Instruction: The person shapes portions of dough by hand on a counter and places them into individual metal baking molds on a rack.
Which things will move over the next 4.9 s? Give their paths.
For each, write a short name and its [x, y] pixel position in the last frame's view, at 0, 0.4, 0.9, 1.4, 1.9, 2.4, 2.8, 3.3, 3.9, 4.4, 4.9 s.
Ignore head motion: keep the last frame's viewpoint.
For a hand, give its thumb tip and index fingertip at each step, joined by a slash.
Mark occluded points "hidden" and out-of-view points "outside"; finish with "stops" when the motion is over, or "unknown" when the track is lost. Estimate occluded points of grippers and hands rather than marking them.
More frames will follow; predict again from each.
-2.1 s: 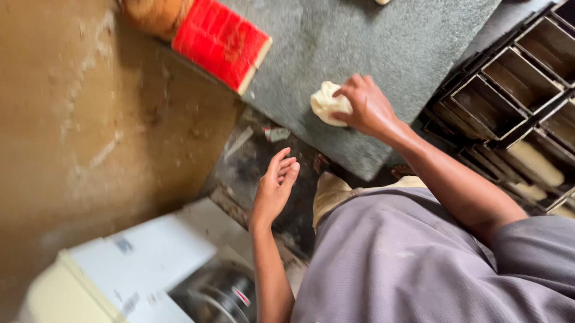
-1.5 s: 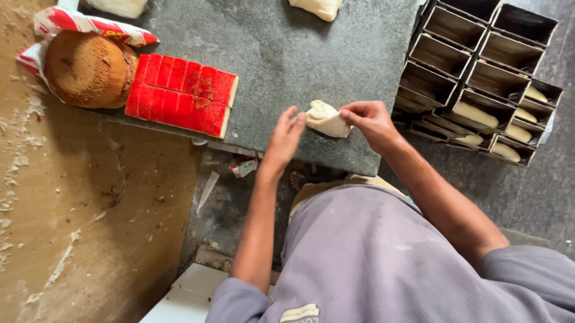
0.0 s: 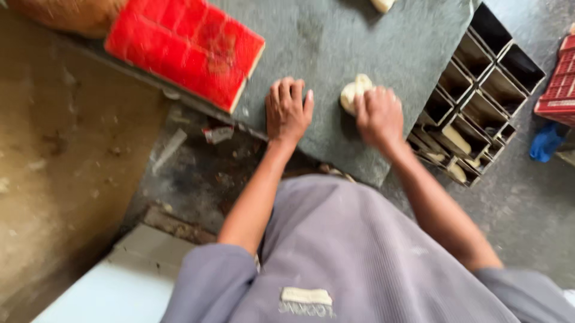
white dough portion: [357, 95] [401, 33] outside [399, 86] [380, 74] [354, 88] [351, 124] [367, 107] [378, 86] [357, 96] [350, 93]
left hand: [311, 93]/[301, 83] [310, 88]/[300, 79] [315, 94]/[304, 87] [320, 101]/[308, 93] [311, 101]/[299, 94] [363, 47]/[362, 20] [361, 97]/[361, 65] [335, 102]/[325, 94] [361, 127]/[372, 88] [360, 77]/[360, 64] [356, 90]/[354, 80]
right hand: [356, 98]/[365, 101] outside/[484, 0] outside [380, 105]/[394, 99] [370, 52]/[376, 55] [369, 38]/[372, 25] [353, 97]/[378, 75] [393, 119]/[409, 115] [374, 115]/[384, 87] [368, 65]/[375, 54] [359, 70]/[362, 71]

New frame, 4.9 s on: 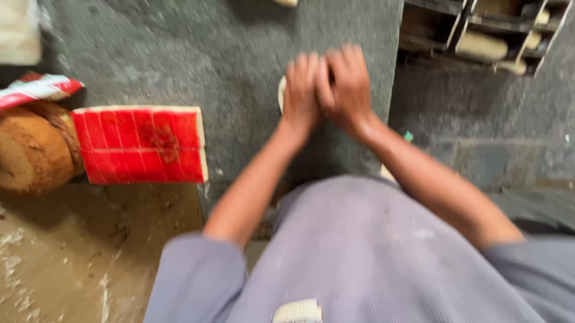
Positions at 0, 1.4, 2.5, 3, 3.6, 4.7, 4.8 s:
white dough portion: [322, 93] [327, 94] [325, 68] [322, 91] [407, 30] stops
white dough portion: [286, 2] [286, 2] [286, 2] [286, 2] [286, 2] [343, 93] [318, 106]
left hand: [331, 79]/[325, 69] [330, 100]/[327, 69] [330, 59]/[317, 36] [314, 114]/[299, 75] [386, 40]/[373, 10] [353, 119]/[344, 85] [298, 109]/[275, 83]
right hand: [320, 67]/[325, 63] [320, 121]/[332, 71] [335, 59]/[344, 36] [375, 102]/[374, 77] [427, 58]/[470, 32] [366, 74]/[333, 68] [330, 93]/[306, 89]

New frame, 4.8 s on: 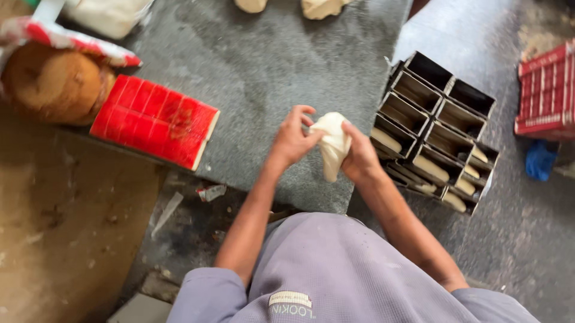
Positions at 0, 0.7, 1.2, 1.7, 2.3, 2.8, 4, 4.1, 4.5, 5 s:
white dough portion: [332, 144] [306, 128] [311, 136] [318, 162] [318, 151] [321, 135] [313, 141] [312, 141] [321, 142] [326, 142]
left hand: [322, 133]/[310, 114] [249, 126]/[243, 125] [256, 119]/[252, 118] [317, 160]/[311, 136] [279, 141]/[268, 133] [277, 137]/[262, 131] [288, 138]/[281, 133] [287, 138]/[280, 134] [300, 141]/[293, 136] [325, 152]/[316, 138]
right hand: [350, 121]/[332, 120] [286, 135]/[299, 118] [288, 124]/[294, 128] [307, 161]/[312, 134] [352, 133]/[365, 122] [360, 132]/[370, 124] [307, 151]/[310, 149] [312, 156]/[314, 154] [417, 176]/[423, 177] [374, 156]/[381, 164]

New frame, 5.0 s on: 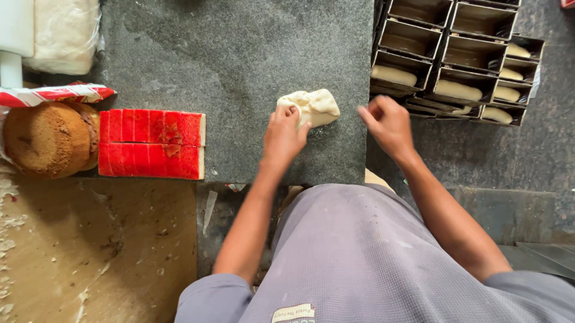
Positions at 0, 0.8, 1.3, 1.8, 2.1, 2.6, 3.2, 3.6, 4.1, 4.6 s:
white dough portion: [309, 108] [302, 108] [303, 113] [291, 99] [299, 108] [294, 94] [302, 97] [303, 103] [306, 103] [380, 80]
left hand: [306, 121]/[294, 108] [295, 80]/[292, 80] [306, 124]/[304, 120] [287, 53]/[274, 43] [286, 75]/[270, 56] [287, 73]/[275, 50] [293, 66]/[282, 48] [300, 89]/[289, 71] [298, 124]/[268, 93] [362, 76]/[352, 51]
right hand: [359, 110]/[370, 115] [288, 72]/[291, 63] [303, 118]/[304, 110] [280, 50]/[291, 34] [289, 73]/[295, 54] [293, 72]/[297, 48] [308, 63]/[315, 48] [309, 88]/[315, 72] [331, 111]/[340, 80] [407, 99]/[410, 84]

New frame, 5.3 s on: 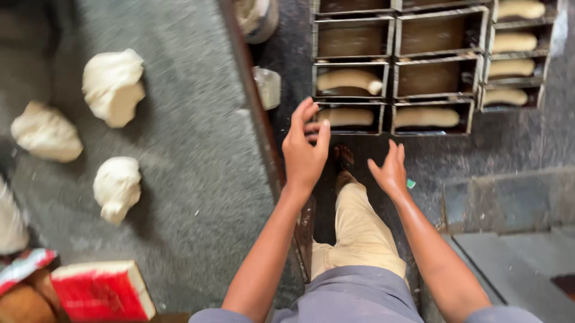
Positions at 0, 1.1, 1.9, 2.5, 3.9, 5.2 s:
white dough portion: [117, 188] [207, 250] [196, 253] [171, 213] [225, 233] [183, 244]
left hand: [324, 122]/[305, 98] [201, 322]/[187, 310] [139, 291]/[169, 264] [167, 239]/[162, 237] [219, 206]/[193, 190] [204, 249]/[180, 233]
right hand: [368, 161]/[393, 139] [205, 232]/[194, 233] [171, 256]/[177, 243] [172, 252]/[174, 236] [205, 223]/[198, 192] [209, 261]/[183, 246]

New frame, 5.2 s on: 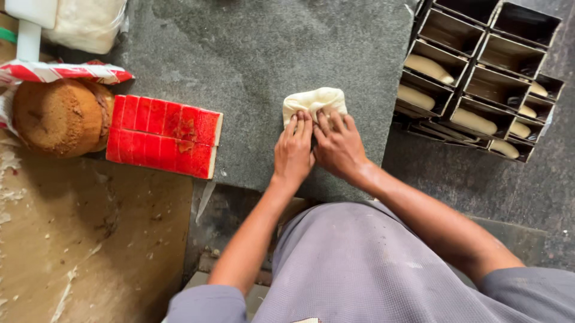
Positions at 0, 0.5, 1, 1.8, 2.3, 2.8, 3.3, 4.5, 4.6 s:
white dough portion: [314, 107] [302, 92] [312, 94] [316, 92] [313, 90] [319, 95] [314, 87] [328, 93] [328, 93]
left hand: [307, 134]/[307, 101] [313, 62]/[302, 52] [323, 72]/[316, 67] [327, 106]/[324, 98] [300, 54]/[293, 47] [311, 52]/[302, 38] [275, 82]/[265, 73] [283, 85]/[275, 84] [281, 85]/[277, 85]
right hand: [317, 140]/[312, 109] [297, 69]/[306, 55] [308, 65]/[312, 54] [317, 97]/[321, 87] [325, 39]/[324, 44] [316, 47]/[325, 39] [316, 94]/[316, 84] [444, 180]/[450, 185] [430, 147]/[433, 145]

